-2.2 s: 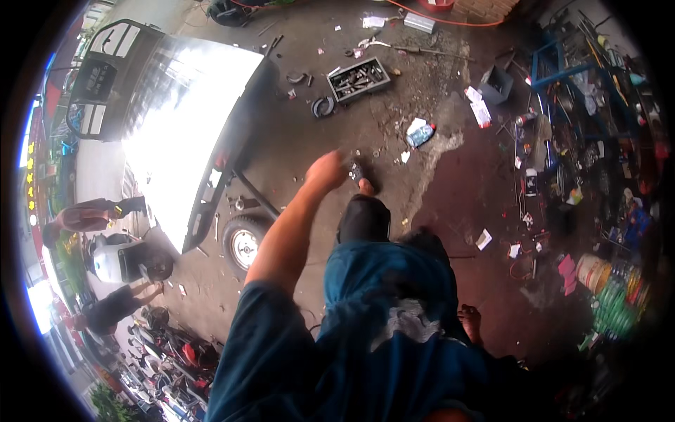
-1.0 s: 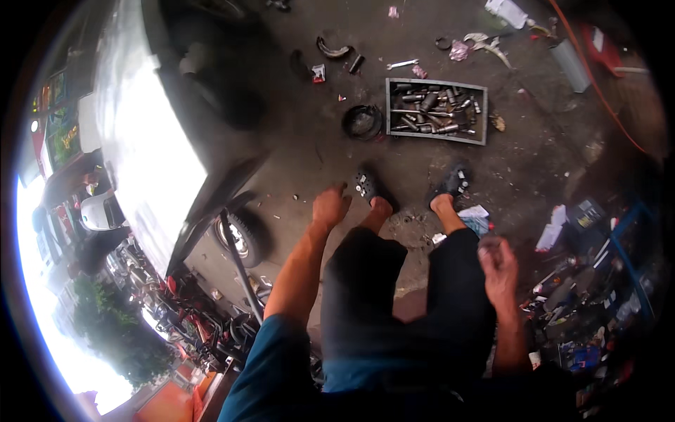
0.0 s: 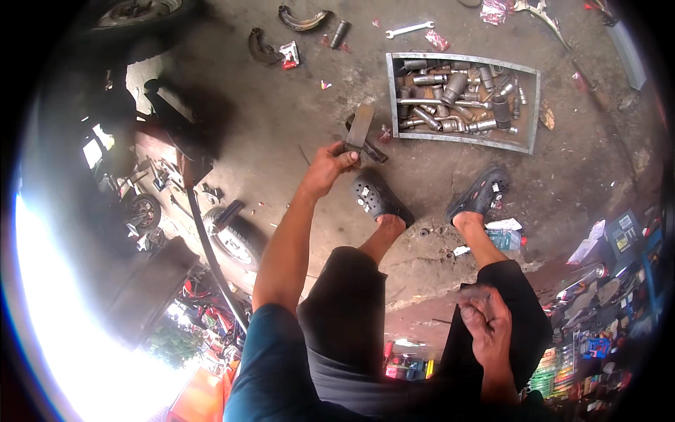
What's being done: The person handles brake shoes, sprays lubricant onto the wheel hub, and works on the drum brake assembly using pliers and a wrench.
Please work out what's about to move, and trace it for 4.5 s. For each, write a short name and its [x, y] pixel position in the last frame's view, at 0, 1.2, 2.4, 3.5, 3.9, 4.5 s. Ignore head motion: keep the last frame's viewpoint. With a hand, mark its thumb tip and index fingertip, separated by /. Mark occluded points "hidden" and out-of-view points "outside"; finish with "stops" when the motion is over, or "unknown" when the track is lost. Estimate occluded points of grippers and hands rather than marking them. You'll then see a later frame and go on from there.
large curved brake shoe: [360, 127] outside [206, 364] hidden hidden hidden
large curved brake shoe: [372, 151] outside [360, 397] hidden hidden hidden
small worn silver brake shoe: [302, 23] [302, 23] [302, 23] [301, 26] outside hidden
left hand: [357, 154]/[359, 152] outside [340, 396]/[327, 344] [334, 38]/[326, 49] [366, 19]/[338, 20] [284, 62]/[283, 72]
right hand: [467, 307]/[468, 297] [539, 363]/[487, 355] [95, 220]/[251, 158] unknown

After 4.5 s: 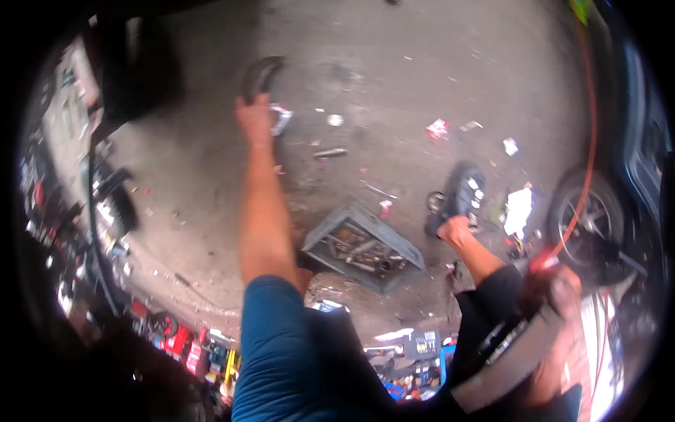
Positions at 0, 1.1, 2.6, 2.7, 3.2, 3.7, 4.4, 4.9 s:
large curved brake shoe: [514, 364] hidden hidden hidden outside outside outside outside
large curved brake shoe: [490, 343] hidden hidden hidden hidden outside outside outside
small worn dark brake shoe: [259, 74] outside outside outside outside outside outside outside
left hand: [260, 93]/[250, 96] outside outside outside outside outside outside outside

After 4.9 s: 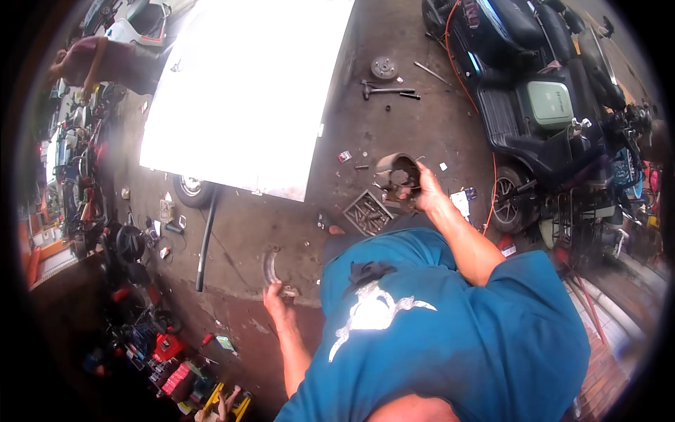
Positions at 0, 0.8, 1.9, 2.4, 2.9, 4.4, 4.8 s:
large curved brake shoe: [394, 169] [372, 168] [282, 248] [290, 209] [310, 204] [350, 185] [325, 210]
large curved brake shoe: [403, 188] [382, 188] [257, 213] [278, 179] [294, 169] [334, 162] [330, 205]
small worn silver brake shoe: [270, 265] [278, 271] [272, 312] [271, 311] [258, 285] [322, 288] hidden
small worn dark brake shoe: [267, 267] [276, 275] [271, 315] [269, 315] [254, 292] [324, 291] hidden
left hand: [279, 283]/[276, 279] [289, 286]/[282, 284] [288, 323]/[284, 321] [287, 324]/[284, 321] [276, 299]/[257, 303] [332, 292]/[321, 299] [359, 307]/[353, 316]
right hand: [415, 159]/[402, 165] [381, 137]/[370, 150] [266, 204]/[262, 212] [285, 190]/[275, 199] [303, 187]/[296, 202] [332, 155]/[330, 171] [308, 189]/[311, 205]

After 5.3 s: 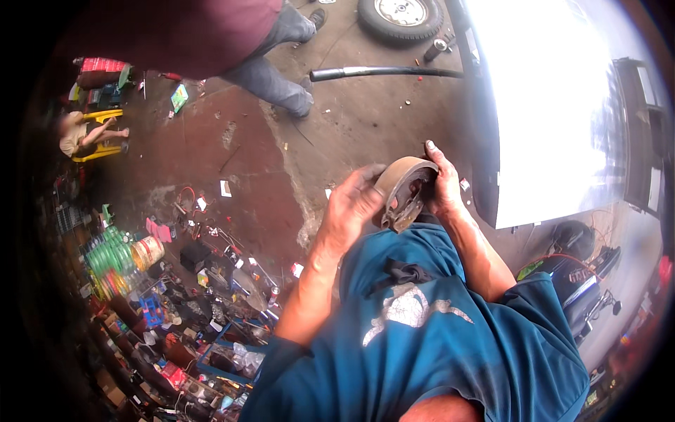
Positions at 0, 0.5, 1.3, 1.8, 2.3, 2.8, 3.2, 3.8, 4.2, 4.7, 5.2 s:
large curved brake shoe: [397, 175] [311, 119] [156, 113] [151, 47] outside outside outside outside outside hidden outside
large curved brake shoe: [419, 198] [358, 133] [199, 122] [178, 58] [176, 16] outside outside outside outside outside outside
left hand: [374, 183]/[379, 168] [317, 136]/[316, 137] [168, 140]/[176, 141] [149, 75]/[160, 65] outside outside outside unknown
right hand: [429, 145]/[419, 161] [363, 72]/[355, 100] [205, 76]/[215, 106] [188, 23]/[193, 44] outside outside outside outside outside outside outside

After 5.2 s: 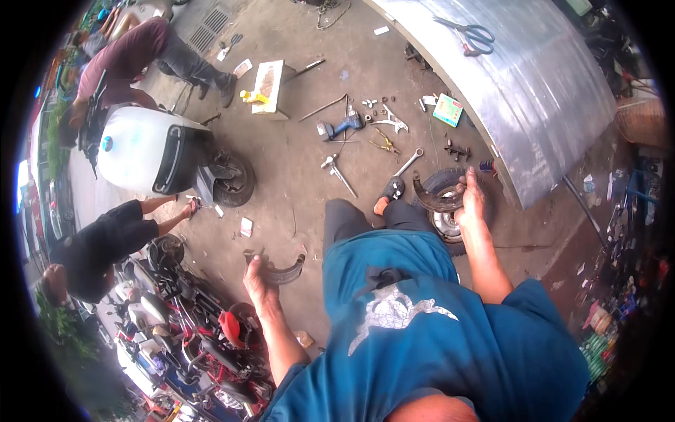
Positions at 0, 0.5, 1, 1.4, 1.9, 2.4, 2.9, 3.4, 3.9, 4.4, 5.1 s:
large curved brake shoe: [277, 274] [283, 189] [325, 130] [380, 147] [399, 148] [398, 141] stops
large curved brake shoe: [436, 200] [417, 177] [408, 133] [420, 139] [422, 136] stops
left hand: [257, 257]/[257, 253] [266, 156]/[264, 158] [330, 104]/[327, 104] [386, 125]/[389, 125] [409, 133]/[408, 122] [424, 56]/[419, 49] [424, 55]/[419, 51] [422, 54]/[416, 50] [420, 57]/[418, 57] [421, 57]/[420, 58] [391, 68]/[390, 60]
right hand: [472, 168]/[463, 176] [455, 151]/[447, 160] [432, 108]/[435, 115] [419, 117]/[429, 119] [417, 123]/[423, 120] [418, 114]/[423, 112] [418, 113]/[424, 111] [412, 113]/[418, 111] [414, 116]/[419, 115] [416, 116]/[421, 117] [421, 115]/[425, 113]

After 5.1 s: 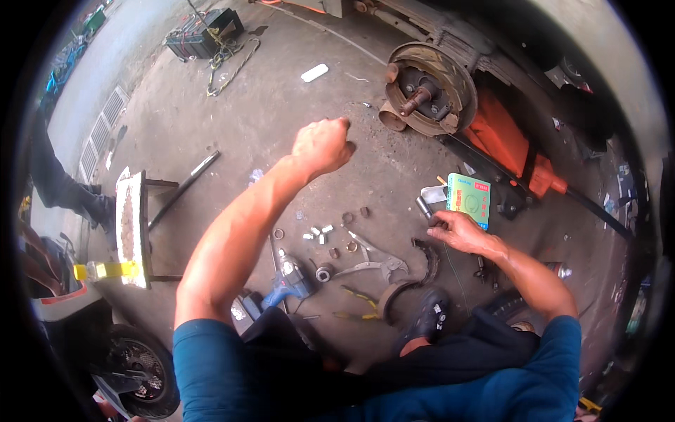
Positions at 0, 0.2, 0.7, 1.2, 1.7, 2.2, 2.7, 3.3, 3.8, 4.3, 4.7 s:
blue lubricant spray can: [556, 270] [556, 270] [556, 270] [556, 270] [556, 270] [556, 270] [556, 270] [556, 270] [544, 272] [543, 258] [419, 236]
left hand: [350, 148]/[343, 127] [307, 164]/[300, 153] [281, 186]/[265, 174] [273, 183]/[266, 177] [273, 185]/[266, 176] [271, 187]/[264, 178] [270, 179]/[263, 171] [266, 183]/[262, 173] [288, 199]/[286, 192] [329, 215]/[330, 193] [415, 286]/[378, 164]
right hand: [431, 236]/[432, 225] [447, 218]/[448, 200] [436, 155]/[458, 106] [429, 155]/[456, 105] [434, 165]/[451, 112] [430, 173]/[423, 115] [445, 236]/[447, 222] [479, 309]/[488, 312] [545, 269]/[551, 270] [557, 254]/[557, 245] [419, 255]/[411, 175]

